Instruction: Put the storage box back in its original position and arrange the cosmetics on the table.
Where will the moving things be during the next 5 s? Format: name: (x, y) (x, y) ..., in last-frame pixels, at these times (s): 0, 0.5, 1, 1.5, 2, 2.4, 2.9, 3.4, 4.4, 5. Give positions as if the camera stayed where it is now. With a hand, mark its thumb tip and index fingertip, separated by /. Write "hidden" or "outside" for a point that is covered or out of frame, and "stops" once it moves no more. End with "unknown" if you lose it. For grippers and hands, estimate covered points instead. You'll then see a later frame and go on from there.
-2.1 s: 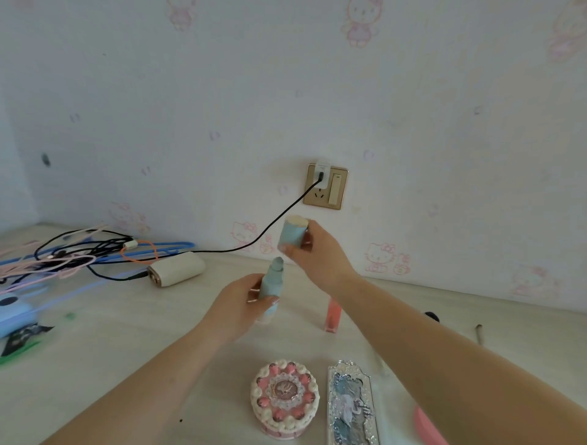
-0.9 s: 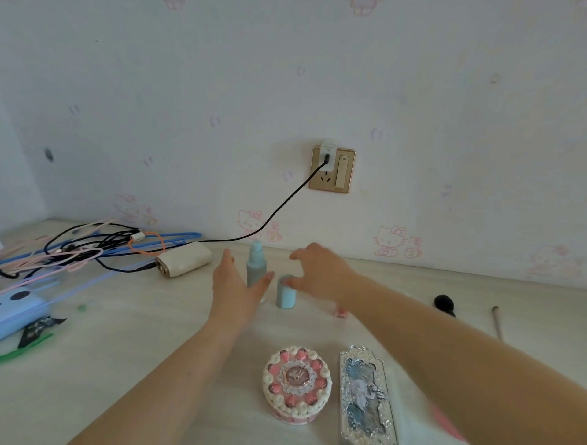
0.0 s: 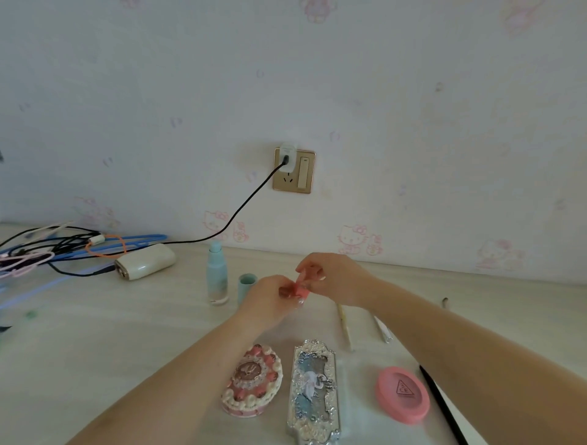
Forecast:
coral lip gloss tube: (299, 293) (304, 288) (292, 293) (286, 297) (290, 312) (282, 305) (275, 299) stops
coral lip gloss cap with applicator: (305, 278) (322, 277) (316, 285) (315, 289) (330, 285) (310, 284) (286, 289) stops
pale yellow brow pencil: (344, 323) (344, 323) (344, 323) (344, 323) (344, 323) (344, 323) (344, 323) (344, 323) (345, 307) (378, 270)
left hand: (302, 293)/(299, 302) (311, 288)/(307, 281) (298, 295)/(296, 285) (297, 300)/(297, 292) (296, 308)/(294, 304) (285, 315)/(282, 309) (282, 305)/(274, 307) (267, 309)/(262, 286) (344, 311)/(350, 301) (354, 287)/(355, 282)
right hand: (306, 283)/(296, 272) (315, 282)/(320, 279) (314, 287)/(316, 280) (308, 296)/(306, 282) (333, 280)/(329, 270) (302, 293)/(307, 285) (282, 293)/(283, 287) (327, 272)/(340, 254) (349, 306)/(339, 287) (361, 272)/(362, 273)

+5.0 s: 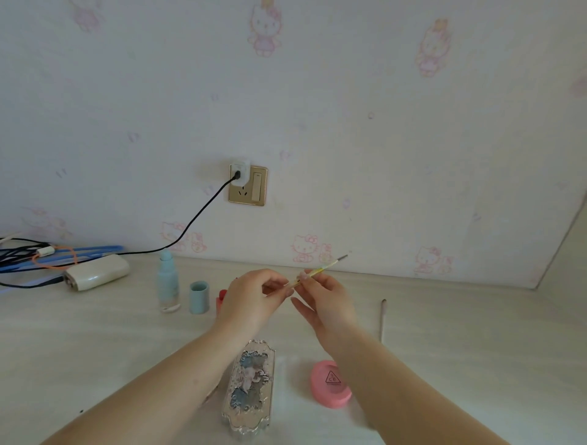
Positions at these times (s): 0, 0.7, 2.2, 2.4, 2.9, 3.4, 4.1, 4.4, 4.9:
pale yellow brow pencil: (312, 273) (296, 274) outside outside outside stops
silver mascara tube with black band: (319, 316) (319, 316) (319, 316) (319, 316) (319, 316) (319, 316) (318, 312) (307, 290) (275, 281)
left hand: (293, 290)/(292, 285) (272, 288)/(271, 283) outside outside (114, 425)/(130, 413) (305, 315)/(310, 306) (307, 305)/(315, 297) (307, 289)/(295, 281) (275, 285)/(279, 278)
right hand: (299, 276)/(300, 277) (282, 267)/(289, 279) outside/(124, 436) outside/(128, 430) (191, 379)/(191, 362) (349, 315)/(348, 307) (332, 316)/(327, 314) (311, 297)/(302, 296) (286, 284)/(292, 279)

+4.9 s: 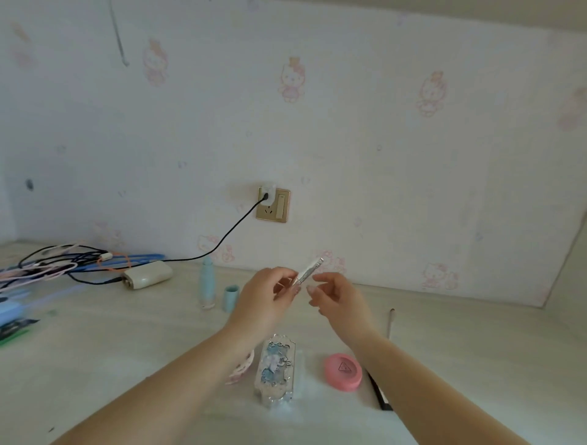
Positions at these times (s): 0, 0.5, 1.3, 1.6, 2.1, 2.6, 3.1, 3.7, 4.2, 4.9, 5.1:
silver mascara tube with black band: (299, 280) (249, 323) (208, 367) (201, 373) (180, 401) (159, 441) (166, 433) outside stops
left hand: (298, 284)/(302, 278) (236, 337)/(242, 320) (182, 384)/(193, 368) (174, 386)/(184, 373) (144, 414)/(156, 415) outside outside/(143, 436) (169, 367)/(181, 359) (310, 319)/(312, 318) (348, 319)/(348, 318) (344, 312)/(346, 312)
right hand: (307, 284)/(311, 280) (279, 310)/(277, 322) (204, 386)/(212, 361) (199, 388)/(201, 372) (193, 406)/(175, 408) outside/(168, 433) outside/(179, 426) (242, 377)/(250, 350) (373, 318)/(379, 299) (373, 323)/(356, 310) (365, 320)/(357, 304)

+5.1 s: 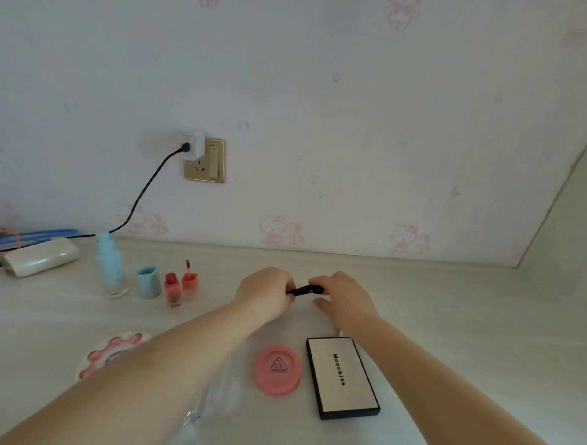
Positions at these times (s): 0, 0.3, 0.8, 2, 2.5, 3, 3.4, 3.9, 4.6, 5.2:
black powder brush: (303, 290) (257, 296) (55, 340) (46, 334) stops
thin pale pink eyeshadow brush: (339, 331) (339, 331) (339, 331) (339, 331) (339, 331) (343, 312) (334, 310) (193, 295) outside outside
left hand: (291, 290)/(295, 288) (239, 302)/(249, 297) outside/(9, 333) (40, 303)/(43, 289) (302, 306)/(304, 297) (331, 310)/(323, 307) (310, 300)/(313, 296) (184, 282)/(193, 283) outside outside
right hand: (317, 297)/(309, 278) (276, 305)/(272, 298) (95, 351)/(88, 340) (98, 320)/(112, 302) (357, 310)/(345, 293) (349, 309)/(333, 300) (357, 305)/(346, 298) (269, 288)/(263, 284) (55, 352)/(63, 350) (64, 362)/(73, 362)

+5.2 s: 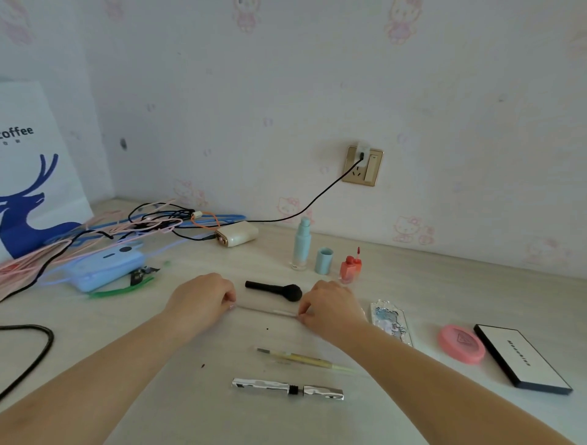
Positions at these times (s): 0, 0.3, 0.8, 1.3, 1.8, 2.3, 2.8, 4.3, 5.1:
round strawberry cake compact: (337, 317) (337, 317) (340, 318) (355, 286) (373, 267) (390, 273) (395, 283) (399, 286) (407, 284)
left hand: (236, 299)/(235, 300) (255, 284)/(256, 277) (329, 328)/(326, 294) (345, 296)/(334, 262) (350, 241)/(390, 256) (369, 251)/(414, 270) (373, 258)/(427, 287) (419, 296)/(386, 283) (407, 290)/(384, 266)
right hand: (299, 309)/(297, 311) (310, 299)/(311, 287) (334, 331)/(338, 297) (344, 299)/(348, 270) (371, 276)/(368, 242) (386, 281)/(384, 237) (413, 247)/(396, 245) (443, 251)/(435, 270) (450, 248)/(440, 250)

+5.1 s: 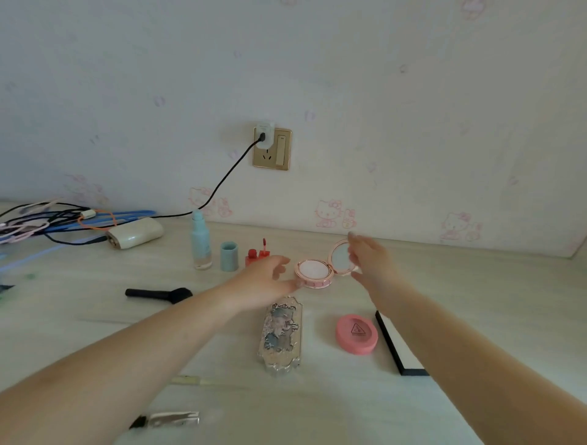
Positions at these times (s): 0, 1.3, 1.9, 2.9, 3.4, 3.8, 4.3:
ornate silver eyeshadow palette: (281, 333) (260, 300) (246, 312) (243, 327) (243, 321) stops
round pink blush compact: (356, 333) (356, 333) (356, 333) (356, 333) (356, 333) (358, 336) (359, 303)
left hand: (304, 282)/(288, 257) (258, 295)/(265, 278) (234, 317)/(246, 296) (232, 291)/(241, 297) (315, 343)/(326, 311) (364, 372)/(333, 297) (379, 334)/(349, 276)
right hand: (347, 233)/(341, 236) (253, 286)/(255, 272) (290, 286)/(277, 286) (281, 291)/(271, 301) (371, 267)/(359, 273) (354, 346)/(348, 298) (355, 304)/(358, 283)

